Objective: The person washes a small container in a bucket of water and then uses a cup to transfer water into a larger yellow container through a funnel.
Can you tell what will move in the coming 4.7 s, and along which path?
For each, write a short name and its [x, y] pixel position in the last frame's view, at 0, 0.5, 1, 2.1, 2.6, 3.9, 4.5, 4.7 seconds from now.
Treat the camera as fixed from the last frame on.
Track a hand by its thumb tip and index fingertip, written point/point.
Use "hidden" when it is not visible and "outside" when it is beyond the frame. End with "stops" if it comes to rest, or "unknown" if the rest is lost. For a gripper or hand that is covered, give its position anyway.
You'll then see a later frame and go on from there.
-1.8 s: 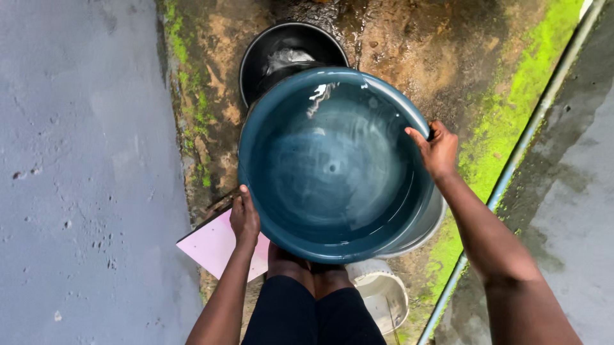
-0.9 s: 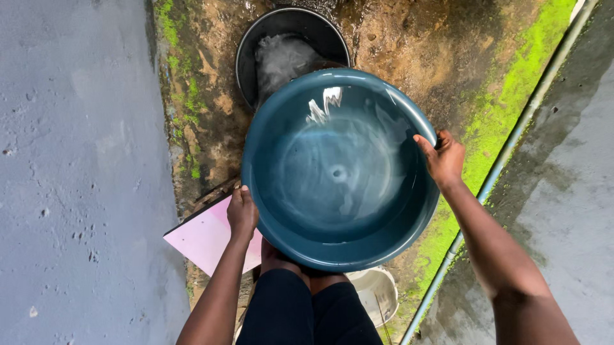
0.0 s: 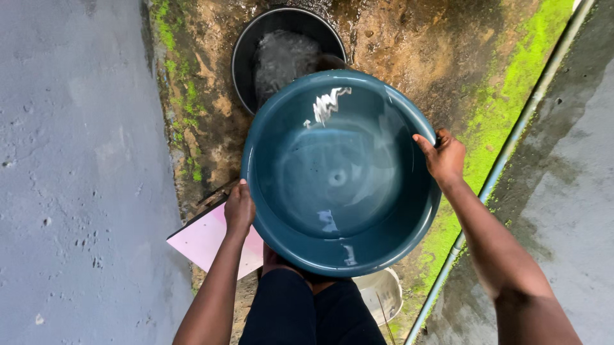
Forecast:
large teal plastic basin: [341, 173] [342, 174] [343, 178] [341, 186] [340, 187] [368, 88] [361, 71] [359, 70]
left hand: [243, 180]/[250, 191] [244, 177]/[243, 177] [243, 176]/[249, 197] [243, 170]/[245, 187] [244, 172]/[242, 191] [315, 40]/[283, 50] [333, 18]/[305, 17] [333, 19]/[306, 11]
right hand: [415, 138]/[428, 144] [417, 136]/[431, 141] [414, 137]/[429, 139] [406, 135]/[425, 144] [403, 138]/[421, 137] [428, 97]/[434, 108] [415, 88]/[415, 103] [411, 88]/[413, 96]

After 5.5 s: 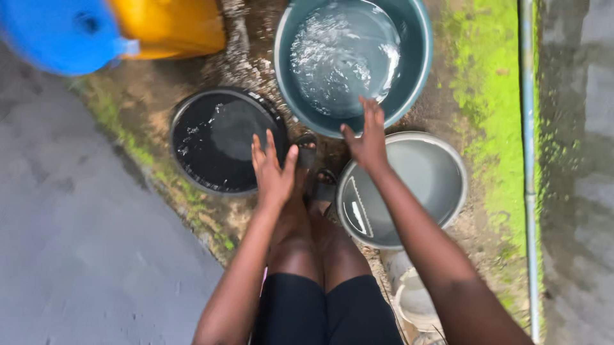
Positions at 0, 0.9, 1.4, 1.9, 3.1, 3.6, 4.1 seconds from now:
wooden stool with pink top: hidden [265, 271] [277, 266] [252, 250] [241, 230] stops
left hand: [296, 152]/[266, 132] [197, 164]/[175, 149] [174, 141]/[155, 122] [185, 151]/[166, 127] [213, 196]/[191, 159] [200, 178]/[175, 137] [187, 181]/[154, 145]
right hand: [342, 129]/[362, 97] [249, 226]/[248, 218] [260, 239]/[258, 233] [239, 237]/[236, 227] outside unknown

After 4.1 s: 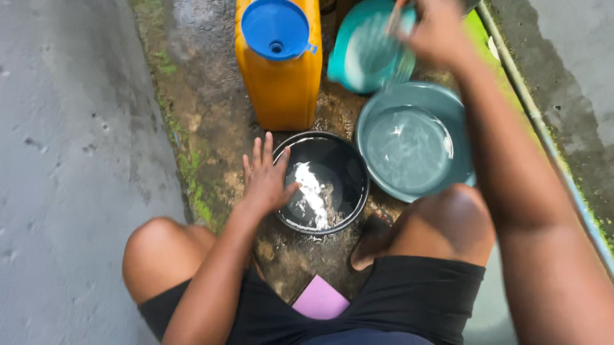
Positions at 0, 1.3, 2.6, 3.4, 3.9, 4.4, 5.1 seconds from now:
teal cup with white dots: hidden [325, 163] [350, 70] [331, 41] [328, 38] stops
left hand: [300, 188]/[288, 149] [293, 192]/[285, 145] [294, 107]/[277, 53] [298, 107]/[281, 54] stops

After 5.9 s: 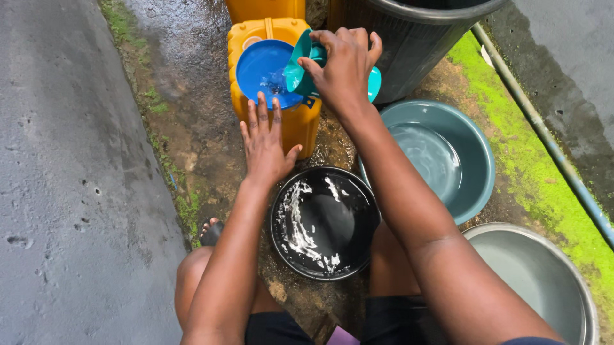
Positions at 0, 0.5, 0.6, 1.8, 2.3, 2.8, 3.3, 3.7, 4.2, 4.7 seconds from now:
teal cup with white dots: [326, 69] [329, 68] [330, 68] [343, 33] [340, 27] [331, 63] [332, 193] [322, 195] [319, 195] [319, 214]
left hand: [299, 149]/[273, 97] [258, 112]/[257, 97] [270, 112]/[269, 108] [297, 110]/[295, 102] [272, 109]/[275, 108] [269, 111]/[264, 103] [255, 169]/[241, 153] [271, 178]/[260, 160] [277, 181]/[266, 161] [279, 178]/[266, 155]
right hand: [300, 60]/[314, 37] [305, 61]/[317, 36] [305, 63]/[317, 37] [303, 69]/[300, 41] [303, 70]/[295, 43] [321, 75]/[327, 46] [329, 208]/[322, 189] [326, 224]/[309, 219] [319, 222]/[306, 218] [327, 219]/[319, 203]

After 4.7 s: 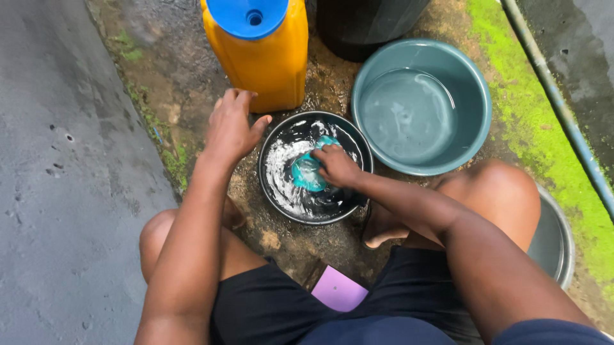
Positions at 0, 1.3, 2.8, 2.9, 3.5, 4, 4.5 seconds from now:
teal cup with white dots: [314, 166] [328, 2] outside outside outside outside outside
left hand: [269, 120]/[253, 95] [278, 92]/[242, 29] [281, 94]/[242, 32] [281, 95]/[242, 32] [282, 95]/[242, 32] [282, 95]/[243, 32] [283, 95]/[247, 31]
right hand: [322, 170]/[313, 154] outside outside outside outside outside outside

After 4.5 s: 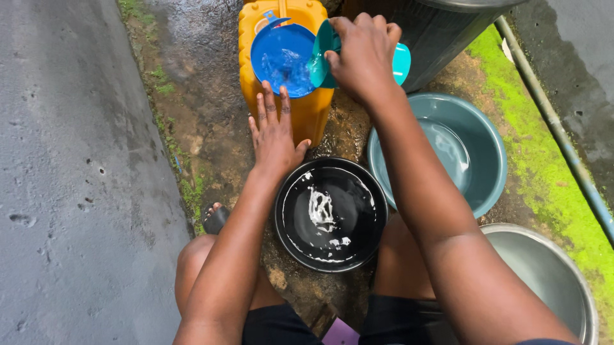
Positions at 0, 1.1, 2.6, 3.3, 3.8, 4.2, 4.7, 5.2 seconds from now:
teal cup with white dots: [355, 58] [357, 39] [348, 172] [339, 185] [330, 195] [326, 213] [352, 197] [358, 91]
left hand: [307, 142]/[280, 85] [307, 143]/[280, 84] [299, 146]/[269, 92] [299, 148]/[273, 94] [301, 150]/[275, 95] [299, 149]/[272, 95] [301, 147]/[270, 91] [303, 149]/[275, 94]
right hand: [327, 54]/[330, 20] [317, 56]/[313, 20] [361, 177]/[358, 150] [335, 215]/[321, 203] [334, 213]/[319, 206] [340, 209]/[333, 193] [376, 192]/[360, 174] [390, 85]/[384, 61]

